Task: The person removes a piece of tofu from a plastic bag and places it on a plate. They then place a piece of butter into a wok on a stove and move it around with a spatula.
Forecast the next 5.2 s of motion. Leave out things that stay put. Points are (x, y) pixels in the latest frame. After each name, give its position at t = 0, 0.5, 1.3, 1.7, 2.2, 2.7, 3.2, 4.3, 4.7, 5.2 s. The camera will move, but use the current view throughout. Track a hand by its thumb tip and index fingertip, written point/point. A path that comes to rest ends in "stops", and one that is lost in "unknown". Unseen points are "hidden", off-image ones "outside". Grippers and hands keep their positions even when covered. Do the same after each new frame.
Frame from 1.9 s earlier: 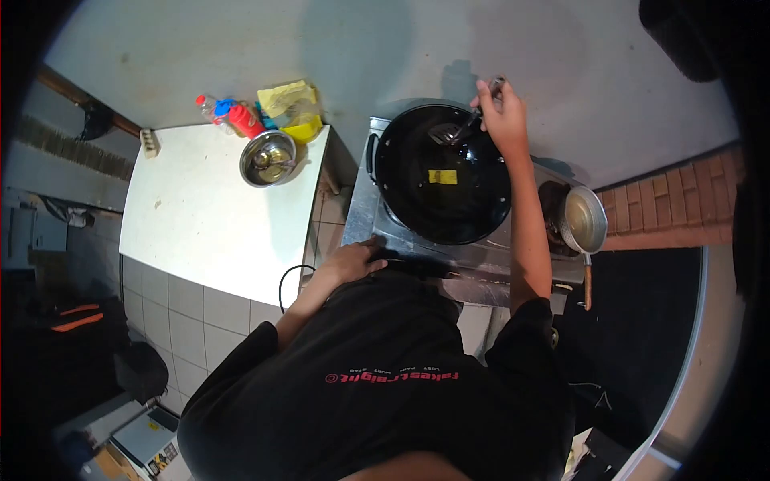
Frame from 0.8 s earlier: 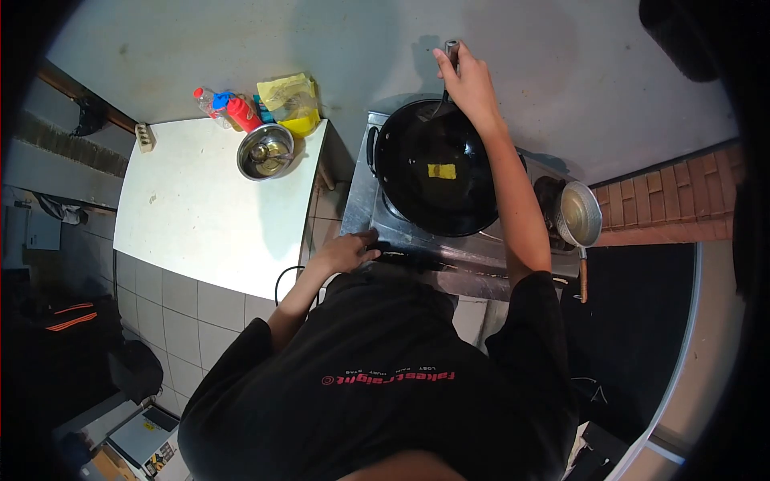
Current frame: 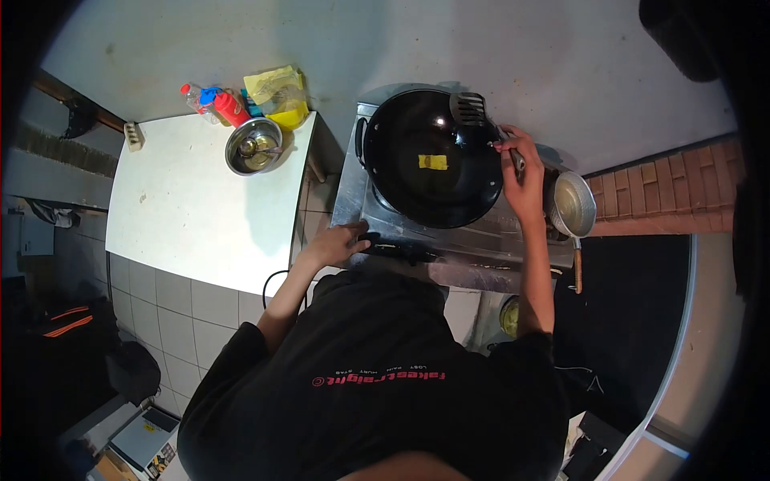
black slotted spatula: (490, 125) (510, 131) (505, 131) (493, 131) (506, 131) (503, 126) (504, 127) (485, 182) (469, 190) (461, 183)
left hand: (369, 244)/(365, 228) (369, 243)/(364, 227) (369, 245)/(365, 227) (369, 246)/(366, 230) (371, 246)/(367, 230) (371, 247)/(366, 231) (371, 247)/(368, 230) (371, 238)/(367, 227) (366, 213)/(366, 237) (370, 206)/(365, 233)
right hand: (509, 152)/(507, 145) (521, 168)/(519, 158) (499, 191)/(498, 170) (491, 193)/(490, 171) (499, 190)/(500, 170) (496, 177)/(497, 158) (495, 176)/(498, 156) (492, 174)/(503, 173) (465, 164)/(483, 163) (469, 161)/(485, 164)

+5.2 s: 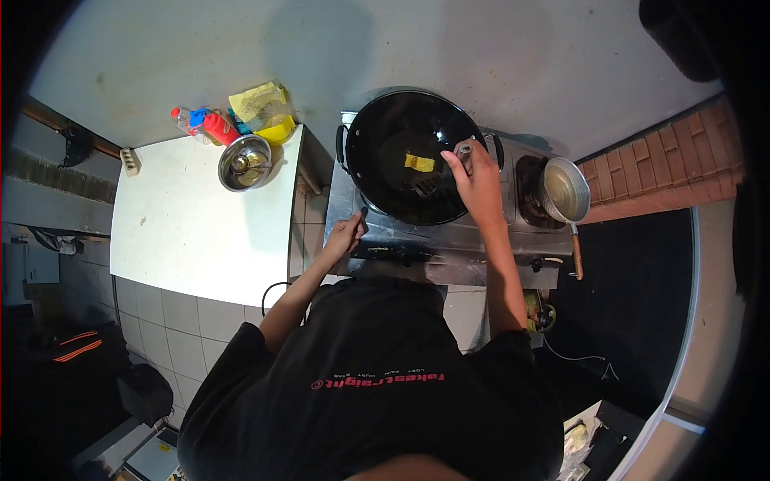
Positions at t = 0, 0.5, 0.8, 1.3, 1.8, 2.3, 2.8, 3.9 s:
black slotted spatula: (439, 177) (448, 168) (458, 142) (449, 147) (459, 154) (447, 156) (454, 165) (459, 163)
yellow rectangular piece of food: (419, 162) (418, 167) (417, 168) (416, 171) (416, 172) (405, 170) (410, 171) (411, 168)
right hand: (445, 154)/(461, 155) (457, 138)/(470, 141) (469, 123)/(477, 125) (458, 128)/(463, 128) (472, 126)/(479, 130) (467, 131)/(471, 134) (466, 136)/(472, 139) (468, 135)/(477, 137)

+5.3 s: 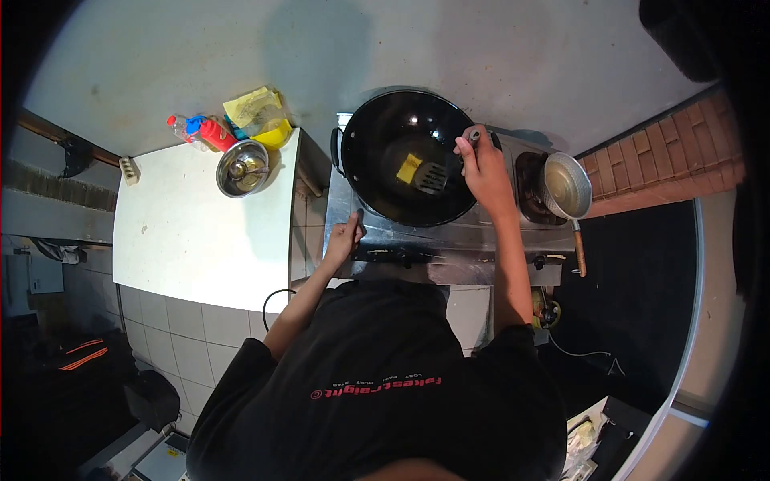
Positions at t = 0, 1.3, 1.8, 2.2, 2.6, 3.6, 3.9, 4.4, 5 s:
yellow rectangular piece of food: (409, 168) (408, 166) (411, 163) (408, 163) (408, 161) (413, 158) (409, 155) stops
right hand: (460, 139)/(469, 144) (472, 156)/(473, 157) (477, 161)/(473, 161) (474, 156)/(474, 157) (473, 150)/(473, 152) (479, 145)/(481, 148) (481, 143)/(483, 147) (478, 141)/(480, 144) (474, 138)/(478, 142)

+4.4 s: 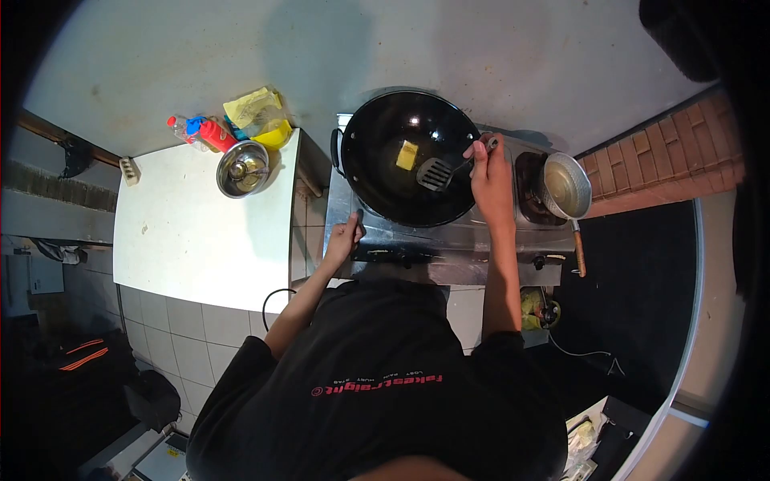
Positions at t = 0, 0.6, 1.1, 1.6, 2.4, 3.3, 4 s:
black slotted spatula: (455, 168) (455, 168) (456, 168) (454, 179) (435, 190) (426, 184) (457, 184)
yellow rectangular piece of food: (407, 155) (407, 153) (409, 151) (412, 152) (413, 150) (409, 142) (423, 174)
left hand: (353, 212)/(354, 242) (354, 212)/(353, 242) (354, 211)/(353, 242) (353, 212)/(353, 241) (353, 212)/(354, 241) (353, 214)/(355, 243) (342, 258)/(346, 284)
right hand: (477, 142)/(479, 145) (473, 139)/(477, 143) (474, 144)/(478, 148) (468, 168)/(473, 168) (443, 197)/(448, 192) (437, 223)/(442, 208) (474, 168)/(478, 163)

